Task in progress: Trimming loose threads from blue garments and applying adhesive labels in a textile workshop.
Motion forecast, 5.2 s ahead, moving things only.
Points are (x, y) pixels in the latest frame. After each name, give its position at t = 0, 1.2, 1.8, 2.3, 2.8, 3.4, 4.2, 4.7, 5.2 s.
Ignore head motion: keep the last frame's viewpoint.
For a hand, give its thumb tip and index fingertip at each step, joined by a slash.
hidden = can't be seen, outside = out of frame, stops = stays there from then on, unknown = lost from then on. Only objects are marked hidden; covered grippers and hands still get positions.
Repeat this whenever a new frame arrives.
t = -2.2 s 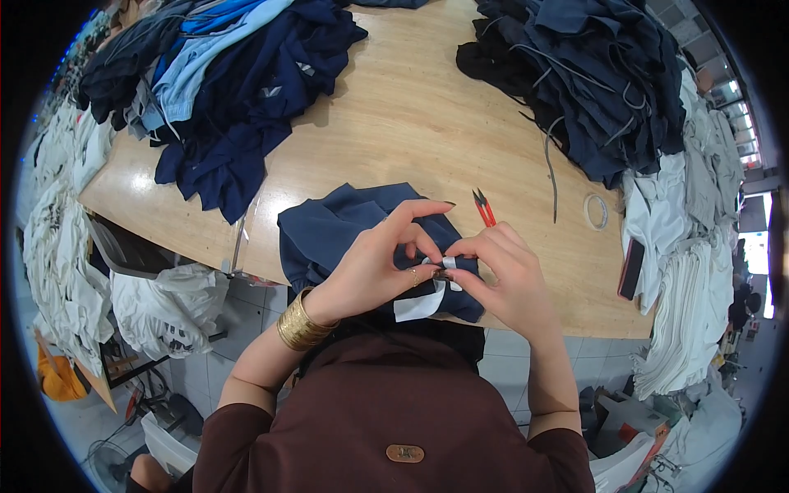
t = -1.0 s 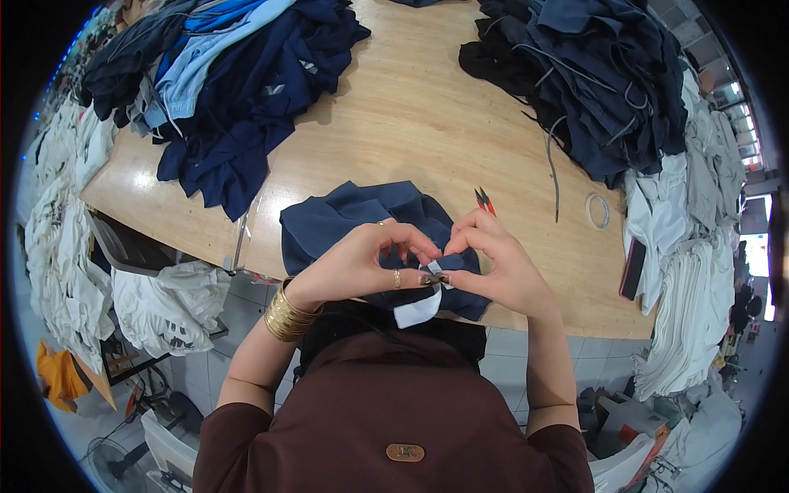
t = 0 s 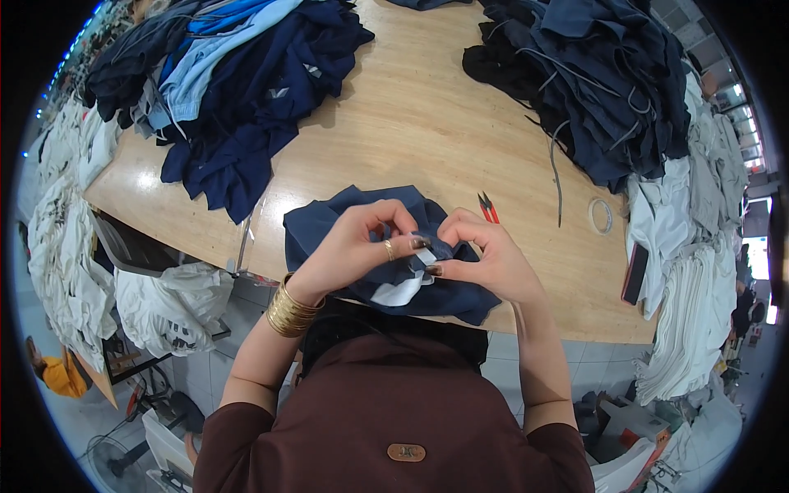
left hand: (416, 247)/(409, 243) (429, 244)/(422, 248) (417, 232)/(419, 230) (423, 242)/(423, 233) (429, 242)/(431, 239) (431, 241)/(432, 241) (427, 242)/(426, 238) (432, 247)/(438, 237) (425, 239)/(415, 236)
right hand: (436, 272)/(444, 260) (446, 254)/(462, 245) (459, 237)/(458, 238) (451, 239)/(457, 239) (450, 243)/(455, 243) (453, 242)/(459, 240) (452, 244)/(455, 235) (455, 243)/(459, 234) (452, 247)/(462, 226)

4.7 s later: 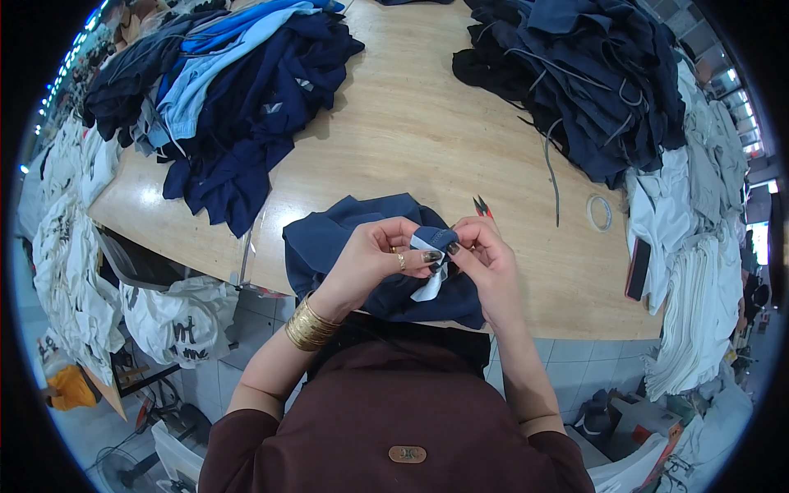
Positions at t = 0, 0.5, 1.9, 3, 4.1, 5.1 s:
blue shorts with white labels: (367, 250) (368, 250) (361, 266) (187, 288) (86, 153) (74, 158)
blue shorts with gray drawstring: hidden hidden hidden (112, 94) (112, 94) (136, 40)
red thread snips: (487, 213) (487, 213) (487, 213) (487, 213) (487, 213) (507, 209)
left hand: (426, 254)/(431, 244) (418, 246)/(409, 243) (406, 241)/(402, 226) (256, 282)/(243, 257) (98, 146)/(94, 143) unknown
right hand: (449, 249)/(452, 239) (446, 253)/(455, 232) (472, 227)/(468, 214) (270, 279)/(232, 259) (400, 281)/(390, 270) (506, 216)/(510, 210)

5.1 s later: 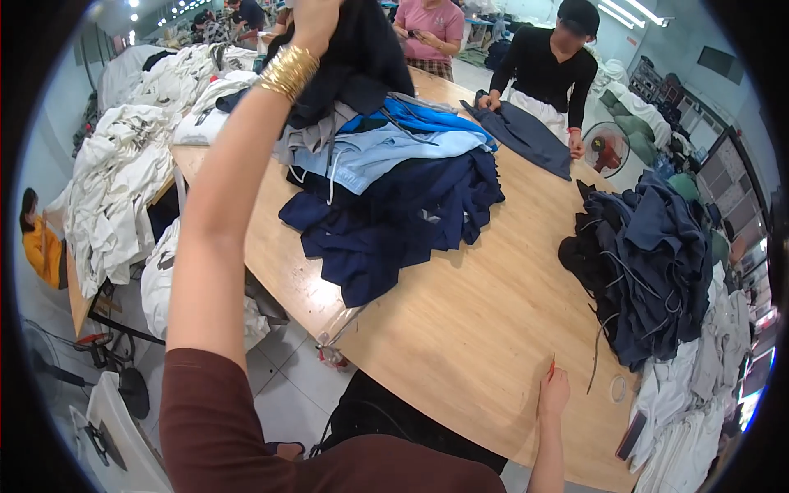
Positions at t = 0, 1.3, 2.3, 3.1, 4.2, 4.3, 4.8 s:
blue shorts with gray drawstring: (355, 55) (469, 363) (503, 373) (505, 373) (520, 377) stops
red thread snips: (551, 370) (603, 390) (529, 408) (576, 410) (573, 415) (573, 416) (557, 427)
left hand: outside (393, 315)/(394, 293) (509, 396)/(513, 378) (469, 341)/(473, 345) (531, 404)/(526, 409) (530, 411)/(523, 413) (528, 404)/(528, 406)
right hand: (549, 375)/(553, 371) (596, 386)/(596, 379) (510, 399)/(512, 387) (567, 396)/(564, 402) (549, 406)/(547, 406) (549, 406)/(547, 406) (538, 428)/(555, 412)

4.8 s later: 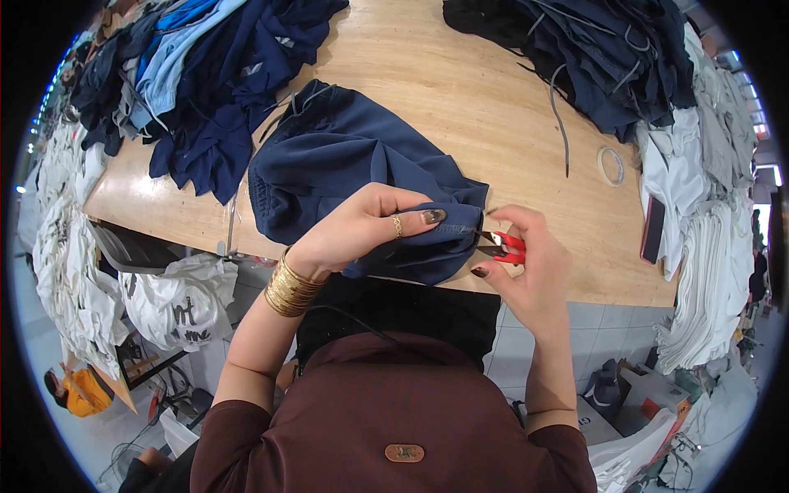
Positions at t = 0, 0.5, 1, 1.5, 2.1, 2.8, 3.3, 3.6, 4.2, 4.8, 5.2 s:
red thread snips: (501, 246) (508, 258) (539, 252) (503, 247) (502, 244) (499, 242) (500, 244) (495, 246) stops
right hand: (477, 254)/(495, 220) (464, 252)/(480, 217) (504, 231)/(509, 224) (477, 254)/(500, 233) (478, 245)/(498, 232) (478, 248)/(496, 232) (478, 249)/(497, 233) (474, 251)/(492, 234) (477, 250)/(493, 237) stops

